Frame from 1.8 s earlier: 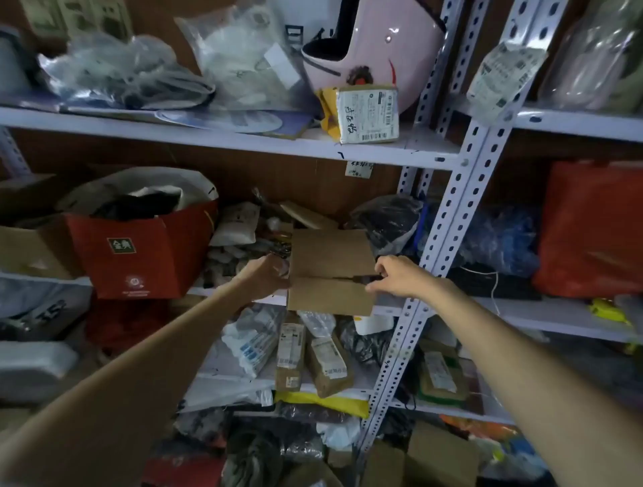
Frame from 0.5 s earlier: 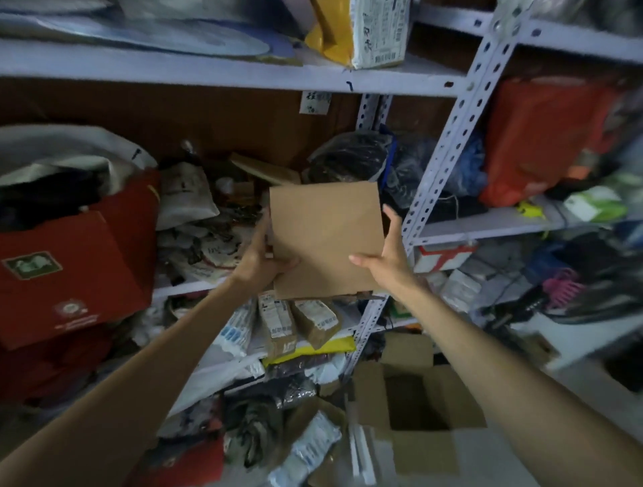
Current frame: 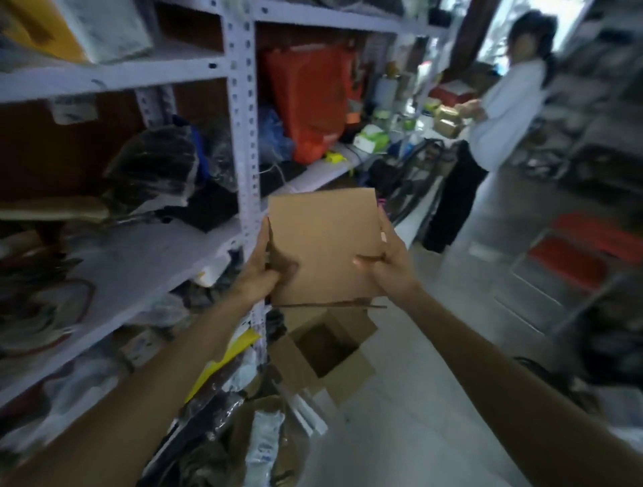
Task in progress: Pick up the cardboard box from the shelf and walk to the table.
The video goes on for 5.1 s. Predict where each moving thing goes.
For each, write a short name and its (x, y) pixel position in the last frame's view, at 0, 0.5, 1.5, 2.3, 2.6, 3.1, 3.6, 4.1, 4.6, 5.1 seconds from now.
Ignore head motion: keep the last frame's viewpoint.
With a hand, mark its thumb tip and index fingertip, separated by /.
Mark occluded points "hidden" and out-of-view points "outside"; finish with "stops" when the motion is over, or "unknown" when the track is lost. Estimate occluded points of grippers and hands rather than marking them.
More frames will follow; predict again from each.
brown cardboard box: (325, 247) (603, 308) outside hidden hidden hidden hidden hidden hidden hidden
left hand: (295, 263)/(266, 216) (554, 302)/(550, 243) outside unknown
right hand: (354, 256)/(381, 209) (631, 344)/outside unknown

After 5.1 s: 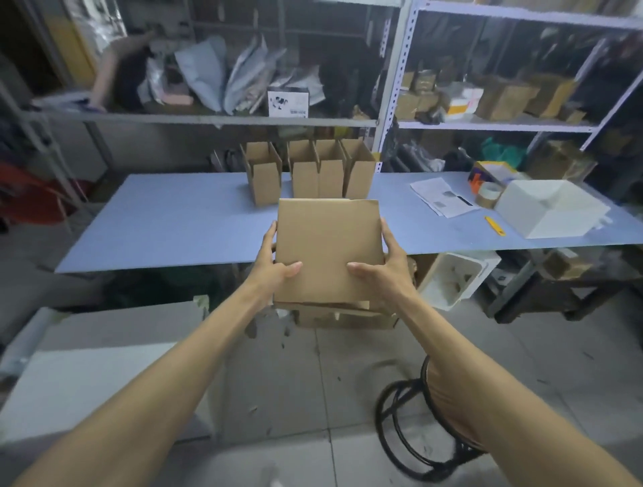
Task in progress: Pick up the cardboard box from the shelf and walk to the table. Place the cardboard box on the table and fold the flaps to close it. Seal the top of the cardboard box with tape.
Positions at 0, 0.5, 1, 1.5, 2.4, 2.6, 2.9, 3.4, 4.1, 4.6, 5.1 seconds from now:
brown cardboard box: (329, 252) (312, 205) (311, 193) (294, 195) (287, 208) (283, 208) (283, 210) (281, 212) (281, 207) (275, 206) (278, 190)
orange and blue tape dispenser: (351, 220) (351, 220) (351, 220) (351, 220) (351, 220) (351, 220) (351, 220) (351, 220) (348, 221) (347, 229) (332, 205)
left hand: (302, 261)/(276, 222) (292, 214)/(270, 184) (296, 199)/(278, 178) (282, 201)/(264, 186) (283, 215)/(258, 206) (287, 204)/(288, 190) (295, 197)/(297, 187) (288, 194)/(279, 189) (315, 204)/(294, 187) (302, 216)/(295, 191) (311, 190)/(315, 182)
right hand: (346, 266)/(379, 218) (326, 213)/(352, 180) (324, 199)/(338, 175) (307, 196)/(316, 178) (302, 201)/(297, 187) (298, 201)/(291, 189) (303, 197)/(304, 194) (301, 202)/(303, 203) (337, 209)/(338, 206) (346, 225)/(347, 219) (333, 204)/(332, 196)

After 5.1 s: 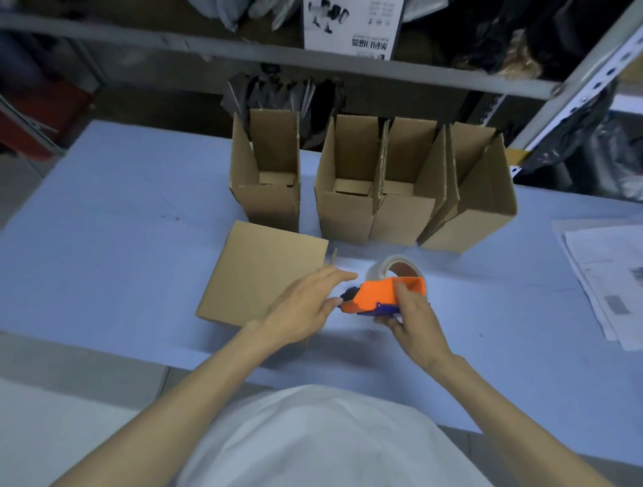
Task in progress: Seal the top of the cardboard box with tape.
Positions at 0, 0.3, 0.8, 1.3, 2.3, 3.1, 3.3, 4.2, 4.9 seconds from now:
orange and blue tape dispenser: (385, 291) (376, 290) (368, 298) (374, 301) (378, 318) (366, 315) (348, 310) (367, 283) (351, 282)
left hand: (339, 292)/(354, 269) (339, 283)/(342, 281) (335, 277)/(332, 284) (295, 268)/(293, 275) (297, 289)/(283, 292) (297, 300)/(297, 291) (296, 298)/(300, 292) (310, 266)/(325, 267) (320, 266)/(323, 273)
right hand: (384, 313)/(387, 296) (375, 313)/(379, 289) (360, 328)/(376, 292) (371, 324)/(390, 302) (373, 340)/(391, 319) (360, 332)/(377, 308) (343, 326)/(362, 304) (358, 306)/(375, 277) (342, 310)/(355, 271)

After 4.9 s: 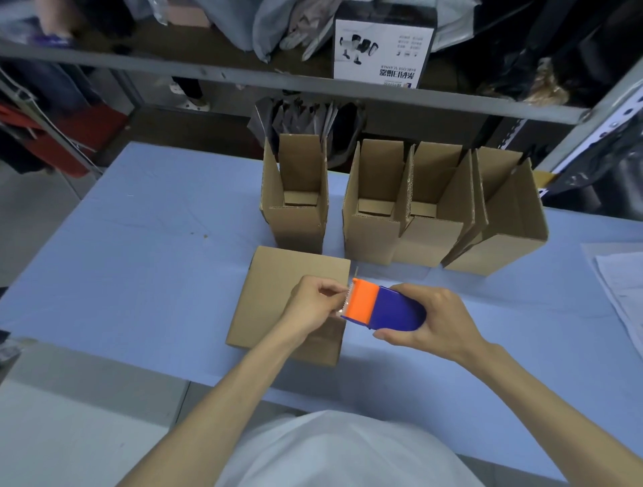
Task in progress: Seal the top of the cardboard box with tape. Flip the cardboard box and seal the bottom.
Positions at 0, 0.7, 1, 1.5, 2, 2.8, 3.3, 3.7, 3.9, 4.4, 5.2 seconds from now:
brown cardboard box: (290, 304) (290, 304) (290, 304) (291, 303) (292, 305) (295, 303) (301, 301) (334, 303) (324, 310) (327, 309) (330, 303)
orange and blue tape dispenser: (383, 306) (412, 309) (410, 306) (403, 307) (401, 310) (410, 295) (419, 303) (424, 312) stops
left hand: (348, 288)/(352, 295) (325, 284)/(319, 287) (329, 289)/(323, 289) (326, 294)/(322, 291) (336, 299)/(325, 287) (347, 304)/(361, 298) (353, 262)/(348, 261) (300, 291)/(289, 292) (328, 317)/(283, 299) (304, 289)/(283, 295) (309, 279)/(292, 283)
right hand: (375, 335)/(386, 295) (407, 331)/(420, 309) (405, 326)/(420, 304) (397, 327)/(411, 302) (395, 328)/(407, 302) (408, 309)/(414, 277) (392, 320)/(409, 291) (347, 297)/(377, 260) (330, 327)/(354, 278) (335, 282)/(354, 270) (342, 287)/(363, 245)

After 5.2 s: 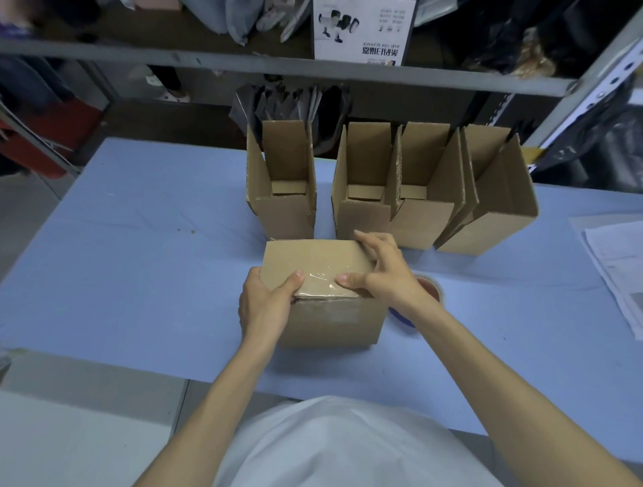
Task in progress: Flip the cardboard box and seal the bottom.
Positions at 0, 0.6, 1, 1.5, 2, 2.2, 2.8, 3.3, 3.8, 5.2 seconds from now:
brown cardboard box: (323, 292) (325, 281) (325, 278) (324, 280) (320, 278) (317, 283) (308, 325) (295, 324) (290, 313) (277, 291)
orange and blue tape dispenser: (422, 298) (422, 298) (422, 298) (422, 298) (422, 298) (422, 298) (422, 298) (422, 298) (422, 298) (402, 301)
left hand: (301, 269)/(284, 275) (322, 273)/(318, 267) (319, 261)/(316, 258) (316, 291)/(310, 252) (303, 294)/(263, 256) (282, 292)/(284, 285) (286, 253)/(301, 282) (298, 282)/(290, 266) (327, 266)/(334, 240) (348, 292)/(365, 282)
right hand: (334, 276)/(354, 231) (325, 276)/(331, 262) (343, 262)/(332, 249) (319, 272)/(333, 246) (336, 298)/(337, 243) (333, 296)/(338, 238) (335, 325)/(328, 290) (333, 304)/(332, 254) (337, 289)/(336, 286) (395, 320)/(405, 308)

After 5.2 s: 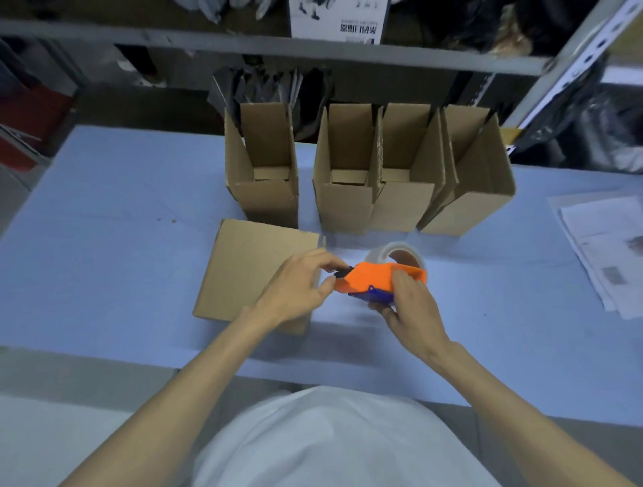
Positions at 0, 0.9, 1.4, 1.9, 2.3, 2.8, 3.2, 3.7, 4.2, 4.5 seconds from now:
orange and blue tape dispenser: (382, 278) (361, 287) (380, 290) (379, 285) (375, 290) (361, 294) (336, 286) (374, 265) (369, 267) (370, 260)
left hand: (331, 274)/(348, 264) (316, 279)/(320, 281) (276, 270)/(280, 274) (291, 275)/(280, 278) (290, 277)/(279, 280) (292, 278)/(267, 266) (286, 281)/(266, 271) (314, 289)/(315, 283) (331, 245)/(339, 260) (331, 240)/(339, 256)
right hand: (378, 300)/(388, 288) (352, 311)/(367, 277) (384, 319)/(392, 289) (378, 310)/(387, 283) (375, 314)/(385, 289) (357, 312)/(372, 290) (341, 296)/(348, 288) (362, 285)/(383, 263) (360, 300)/(372, 253) (363, 296)/(373, 247)

